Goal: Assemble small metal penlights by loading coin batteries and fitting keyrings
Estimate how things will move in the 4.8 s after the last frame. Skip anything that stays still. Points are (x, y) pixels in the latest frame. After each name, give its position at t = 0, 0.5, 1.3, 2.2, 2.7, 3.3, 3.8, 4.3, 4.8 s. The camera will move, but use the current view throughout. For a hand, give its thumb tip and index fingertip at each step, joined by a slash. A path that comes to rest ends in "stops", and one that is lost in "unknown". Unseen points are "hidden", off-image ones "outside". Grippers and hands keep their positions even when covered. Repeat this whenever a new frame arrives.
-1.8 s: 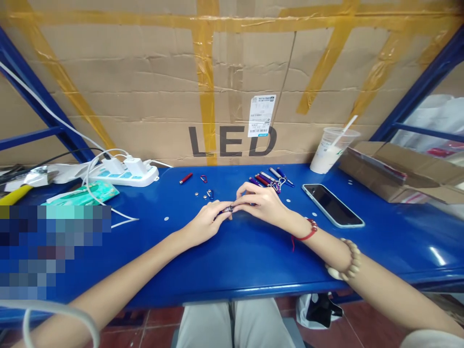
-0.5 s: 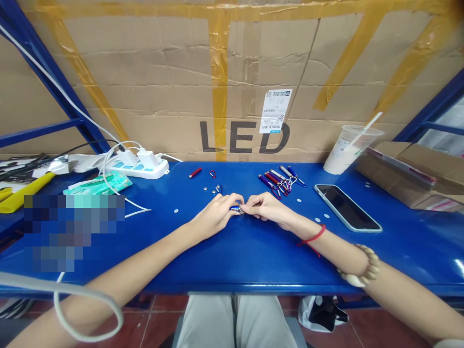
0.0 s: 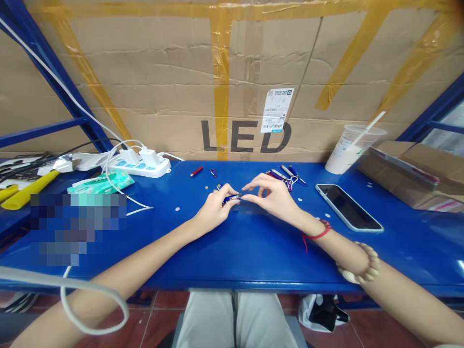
blue metal penlight barrel: (230, 198) (234, 207) (233, 208) (233, 205) (235, 204) (235, 209) (233, 203) (234, 208) (235, 208)
small silver penlight cap: (239, 197) (241, 206) (239, 208) (240, 205) (241, 204) (241, 210) (239, 202) (239, 208) (240, 208)
left hand: (239, 199)/(237, 199) (240, 210)/(240, 208) (237, 210)/(242, 205) (238, 207)/(241, 204) (240, 206)/(242, 203) (238, 210)/(244, 208) (238, 203)/(240, 202) (238, 210)/(241, 208) (237, 209)/(242, 209)
right hand: (241, 196)/(242, 194) (240, 205)/(244, 205) (240, 206)/(242, 211) (237, 205)/(246, 213) (241, 204)/(245, 205) (237, 211)/(245, 216) (239, 202)/(244, 201) (238, 207)/(242, 209) (234, 208)/(243, 218)

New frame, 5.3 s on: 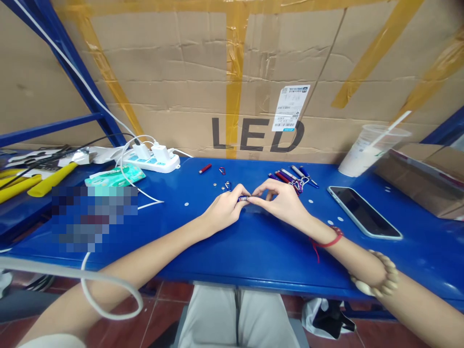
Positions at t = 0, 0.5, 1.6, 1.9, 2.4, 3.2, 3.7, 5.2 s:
right hand: (247, 198)/(253, 198) (248, 201)/(255, 202) (248, 205)/(253, 211) (248, 201)/(253, 201) (253, 199)/(253, 200) (253, 197)/(254, 200) (251, 198)/(255, 202) (255, 196)/(254, 196)

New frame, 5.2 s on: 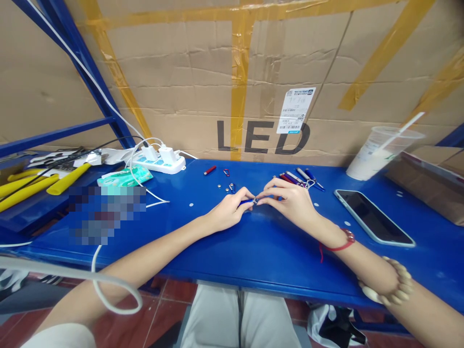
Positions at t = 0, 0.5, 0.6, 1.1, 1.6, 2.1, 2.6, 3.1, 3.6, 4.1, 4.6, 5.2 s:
blue metal penlight barrel: (247, 201) (246, 205) (246, 204) (247, 209) (246, 204) (245, 199) (247, 209) (246, 208) (248, 211) (251, 216) (251, 217) (248, 205)
small silver penlight cap: (255, 201) (254, 205) (253, 204) (253, 209) (252, 204) (254, 199) (254, 208) (253, 209) (254, 211) hidden hidden (255, 205)
left hand: (253, 203)/(255, 203) (254, 206)/(252, 208) (253, 206)/(252, 209) (251, 211)/(252, 213) (250, 206)/(252, 208) (252, 200)/(253, 199) (250, 209)/(256, 206) (250, 208)/(254, 208) (250, 211)/(252, 215) (251, 215)/(253, 222) (253, 215)/(254, 221) (260, 209)/(253, 204)
right hand: (259, 198)/(258, 198) (256, 201)/(257, 204) (255, 203)/(257, 205) (253, 209)/(256, 213) (249, 207)/(255, 213) (255, 199)/(257, 198) (253, 208)/(255, 212) (257, 205)/(255, 209) (263, 208)/(261, 214) (262, 216)/(261, 222) (262, 218)/(261, 224) (257, 200)/(262, 218)

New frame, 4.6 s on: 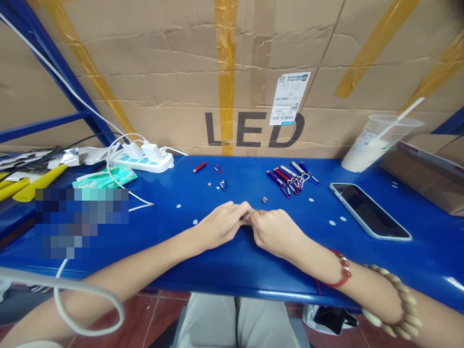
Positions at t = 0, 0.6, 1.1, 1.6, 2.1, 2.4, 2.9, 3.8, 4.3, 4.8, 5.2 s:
blue metal penlight barrel: (242, 217) (238, 206) (240, 201) (242, 207) (245, 211) (246, 207) (244, 202) (237, 197) stops
small silver penlight cap: hidden (246, 204) (249, 199) (247, 206) (250, 210) (251, 207) (251, 202) (246, 196) (246, 195) (249, 188) (246, 194)
left hand: (244, 216)/(245, 223) (251, 209)/(243, 204) (246, 202)/(250, 194) (242, 210)/(241, 210) (245, 214)/(245, 211) (248, 211)/(250, 204) (246, 204)/(249, 207) (244, 196)/(241, 205) (245, 196)/(241, 206) (244, 197)/(245, 202) (244, 201)/(244, 203)
right hand: (254, 218)/(253, 224) (247, 200)/(254, 218) (250, 196)/(257, 212) (247, 203)/(256, 216) (248, 209)/(256, 228) (242, 202)/(261, 219) (250, 203)/(257, 205) (245, 203)/(252, 204) (246, 201)/(252, 206) (253, 192)/(250, 191) (251, 195)/(249, 192)

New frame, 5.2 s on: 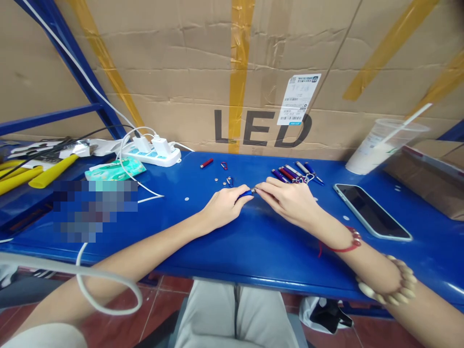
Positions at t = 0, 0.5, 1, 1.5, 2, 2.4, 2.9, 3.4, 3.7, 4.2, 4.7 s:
blue metal penlight barrel: (246, 193) (246, 193) (248, 206) (252, 211) (251, 199) (232, 181) (243, 191) (233, 182) (236, 187) (231, 187) (240, 191)
small silver penlight cap: (253, 189) (253, 191) (253, 204) (257, 210) (257, 200) (266, 186) (264, 189) stops
silver coin battery: hidden hidden hidden hidden hidden hidden (252, 234) (252, 234) (252, 234) (242, 207) (247, 191)
left hand: (251, 196)/(251, 198) (251, 195)/(249, 195) (247, 208)/(244, 207) (252, 211)/(252, 209) (254, 204)/(252, 204) (243, 179)/(240, 184) (251, 192)/(247, 197) (244, 183)/(240, 186) (244, 189)/(243, 192) (244, 190)/(241, 189) (249, 196)/(249, 196)
right hand: (259, 190)/(256, 188) (260, 191)/(255, 192) (254, 205)/(261, 220) (255, 208)/(272, 230) (253, 199)/(254, 214) (268, 185)/(274, 197) (258, 192)/(267, 201) (244, 262)/(235, 248) (236, 229)/(230, 221) (244, 210)/(241, 210) (253, 197)/(245, 196)

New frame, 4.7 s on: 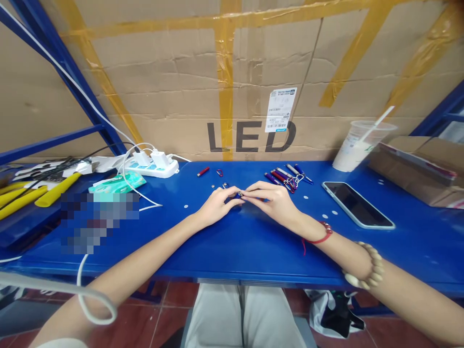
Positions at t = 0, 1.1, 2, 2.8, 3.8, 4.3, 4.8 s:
blue metal penlight barrel: (235, 195) (233, 194) (240, 201) (243, 204) (243, 200) (240, 196) (239, 195)
small silver penlight cap: (256, 194) (256, 194) (249, 199) (248, 204) (249, 199) (246, 195) (247, 195)
left hand: (243, 199)/(244, 199) (244, 194)/(245, 197) (248, 203)/(250, 203) (246, 208)/(246, 206) (244, 201)/(252, 198) (244, 196)/(250, 196) (244, 196)/(250, 195)
right hand: (246, 198)/(239, 199) (261, 197)/(261, 195) (249, 198)/(250, 198) (246, 203)/(252, 207) (244, 203)/(251, 205) (245, 198)/(250, 197) (251, 195)/(248, 195)

